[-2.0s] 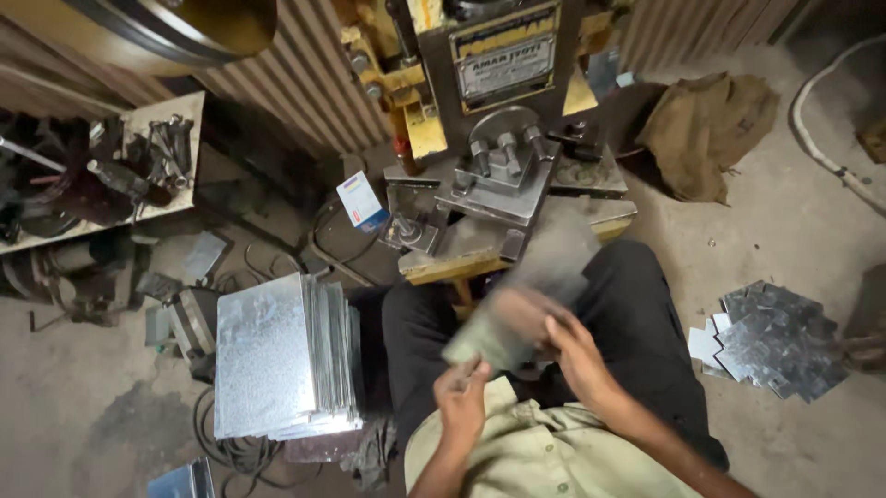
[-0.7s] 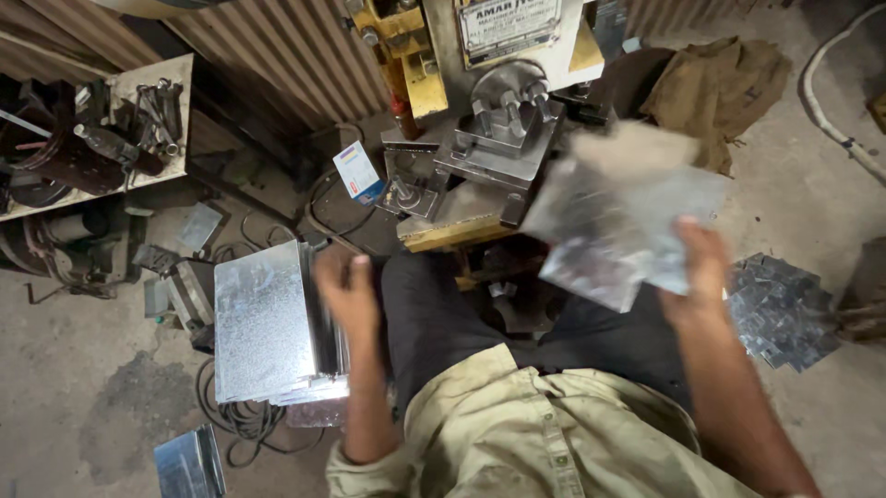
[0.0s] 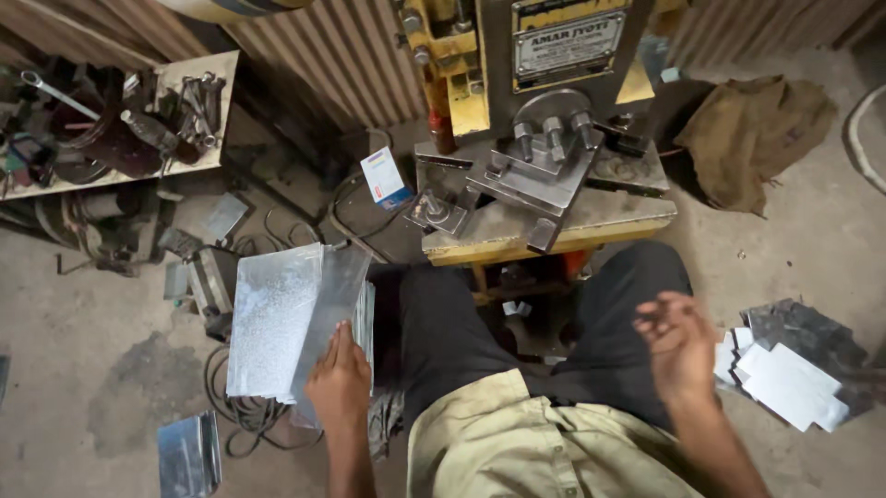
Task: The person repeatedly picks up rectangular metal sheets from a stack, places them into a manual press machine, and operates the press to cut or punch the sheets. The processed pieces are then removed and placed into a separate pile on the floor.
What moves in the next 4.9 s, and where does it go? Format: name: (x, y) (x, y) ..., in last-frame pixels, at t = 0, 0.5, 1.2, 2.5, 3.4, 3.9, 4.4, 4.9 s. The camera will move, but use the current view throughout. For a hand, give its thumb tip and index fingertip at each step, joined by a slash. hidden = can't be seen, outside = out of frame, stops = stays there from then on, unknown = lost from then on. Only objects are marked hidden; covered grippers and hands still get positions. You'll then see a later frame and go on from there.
galvanized metal sheet: (332, 325) (534, 290) (535, 229) (527, 235) (525, 237) (522, 235) (543, 302) (541, 224)
left hand: (348, 343)/(341, 324) (465, 283)/(462, 265) (504, 295)/(525, 251) (514, 265)/(481, 240) (515, 267)/(486, 245) (514, 267)/(488, 247) (469, 409)/(518, 350) (547, 372)/(545, 304)
right hand: (675, 306)/(667, 301) (563, 353)/(569, 317) (561, 250)/(564, 232) (629, 228)/(624, 210) (569, 233)/(559, 209) (567, 232)/(559, 210) (591, 294)/(604, 278) (563, 239)/(569, 224)

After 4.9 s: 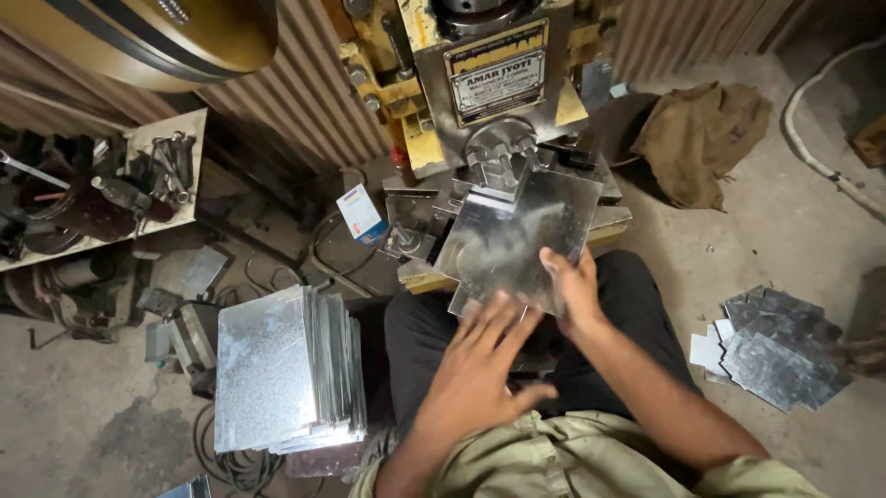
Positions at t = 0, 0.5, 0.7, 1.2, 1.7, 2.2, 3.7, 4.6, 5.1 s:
galvanized metal sheet: (523, 242) (535, 236) (528, 237) (571, 281) (522, 248) (552, 241) (777, 362) stops
galvanized metal sheet: (266, 369) (266, 369) (266, 369) (266, 369) (266, 369) (266, 369) (536, 297) (513, 237) (509, 294)
left hand: (538, 389)/(532, 321) (525, 305)/(533, 274) (512, 300)/(525, 270) (500, 348)/(500, 329) (488, 291)/(485, 276) (497, 276)/(488, 260) (467, 317)/(468, 302) (498, 289)/(517, 258) (491, 354)/(482, 334)
right hand: (548, 255)/(553, 240) (558, 244)/(566, 228) (552, 241)/(560, 225) (587, 305)/(563, 294) (564, 260)/(552, 255) (581, 252)/(574, 245) (577, 362)/(579, 332) (559, 267)/(554, 254) (556, 326)/(553, 307)

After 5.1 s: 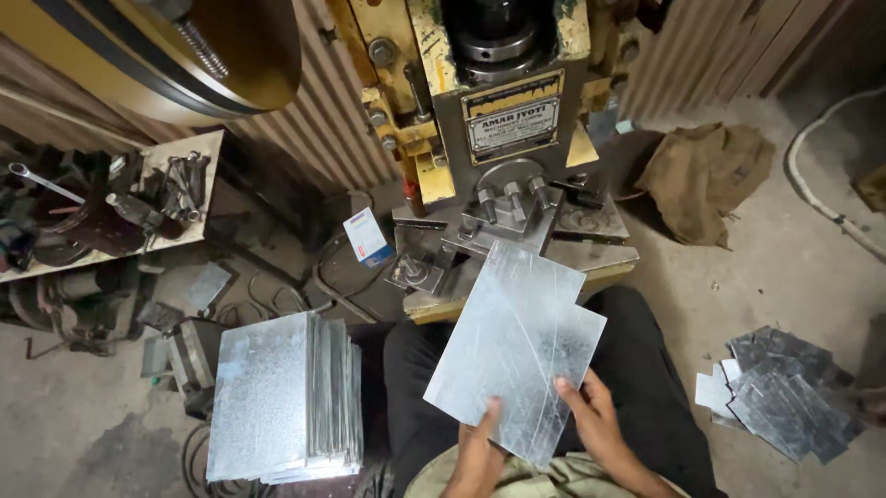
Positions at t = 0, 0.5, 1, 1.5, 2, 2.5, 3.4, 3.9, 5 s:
galvanized metal sheet: (515, 351) (514, 304) (519, 382) (520, 292) (525, 293) (517, 332) (532, 308) hidden (749, 410)
galvanized metal sheet: (259, 396) (259, 396) (259, 396) (259, 396) (259, 396) (259, 396) (259, 396) (259, 408) (448, 370)
left hand: (495, 406)/(485, 385) (511, 340)/(487, 318) (495, 433)/(501, 389) (523, 441)/(534, 380) (511, 362)/(529, 335) (508, 390)/(496, 366) (472, 344)/(469, 321) (243, 394)/(202, 416) (384, 400)/(375, 381)
right hand: (559, 378)/(556, 358) (585, 300)/(567, 289) (572, 363)/(584, 330) (550, 305)/(552, 290) (590, 297)/(562, 292) (570, 347)/(563, 331) (585, 315)/(582, 295) (736, 381)/(725, 388) (570, 401)/(555, 378)

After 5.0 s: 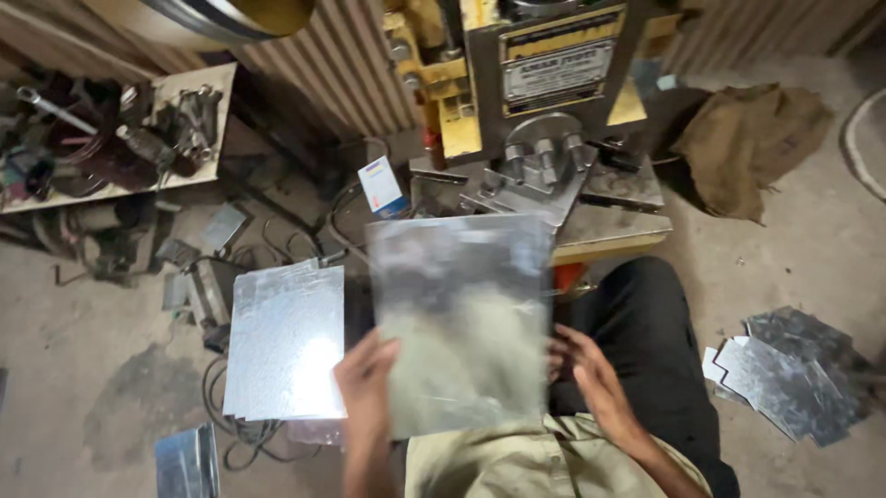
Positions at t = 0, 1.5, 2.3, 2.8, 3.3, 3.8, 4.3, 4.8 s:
galvanized metal sheet: (461, 325) (529, 315) (518, 288) (556, 298) (550, 242) (516, 313) (540, 247) (536, 250)
left hand: (393, 350)/(385, 331) (506, 373)/(490, 345) (511, 333)/(493, 302) (506, 412)/(524, 383) (518, 305)/(542, 269) (486, 376)/(476, 350) (518, 294)/(504, 271) (483, 284)/(491, 264)
right hand: (580, 365)/(567, 340) (570, 343)/(574, 319) (601, 298)/(599, 260) (587, 317)/(595, 298) (580, 252)/(587, 235) (574, 338)/(560, 322) (582, 259)/(577, 242) (596, 258)/(595, 239)

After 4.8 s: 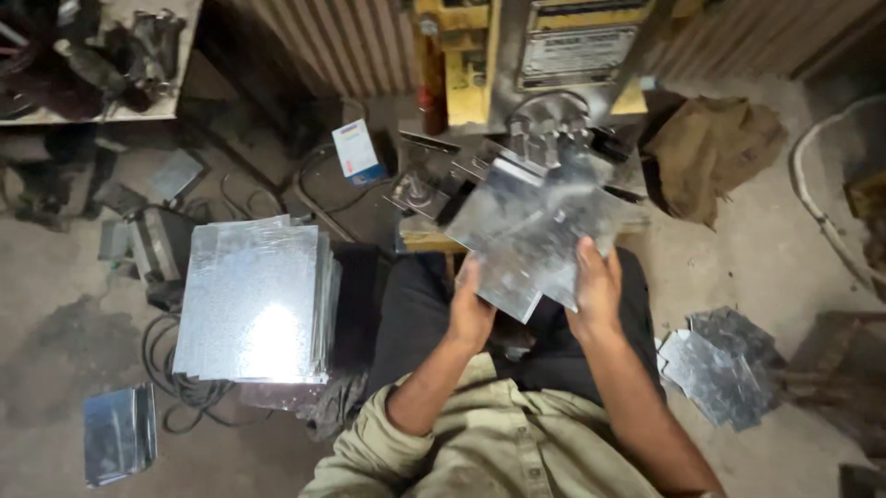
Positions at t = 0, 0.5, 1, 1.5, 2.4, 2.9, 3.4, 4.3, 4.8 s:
galvanized metal sheet: (537, 235) (794, 302) (752, 330) (695, 388) (691, 386) (740, 451) (744, 451) (830, 426) (808, 364)
galvanized metal sheet: (251, 303) (246, 328) (339, 316) (429, 304) (469, 316) hidden hidden (515, 333) (599, 312)
left hand: (474, 267)/(483, 247) (297, 337)/(287, 311) (378, 271)/(387, 255) (399, 264)/(413, 250) (389, 307)/(404, 300) unknown
right hand: (590, 247)/(589, 228) (813, 354)/(821, 334) (755, 368)/(754, 353) (670, 418)/(672, 406) (677, 418)/(679, 408) (731, 486)/(741, 485) (739, 482)/(749, 478) (836, 462)/(855, 460) (808, 394)/(786, 397)

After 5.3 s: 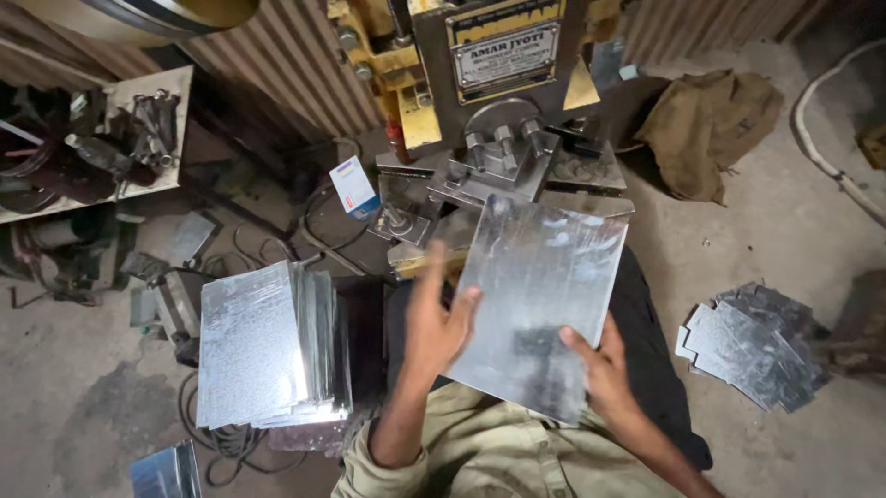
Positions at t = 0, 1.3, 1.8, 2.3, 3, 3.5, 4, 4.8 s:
galvanized metal sheet: (534, 304) (503, 287) (503, 249) (529, 286) (521, 237) (499, 289) (512, 232) hidden
left hand: (469, 291)/(452, 254) (494, 340)/(474, 310) (494, 284)/(461, 259) (436, 412)/(496, 352) (491, 295)/(514, 262) (470, 349)/(469, 336) (498, 273)/(487, 257) (337, 304)/(294, 292)
right hand: (567, 330)/(579, 298) (551, 300)/(547, 281) (589, 248)/(608, 217) (555, 313)/(569, 290) (561, 236)/(557, 223) (551, 321)/(548, 309) (568, 234)/(556, 222) unknown

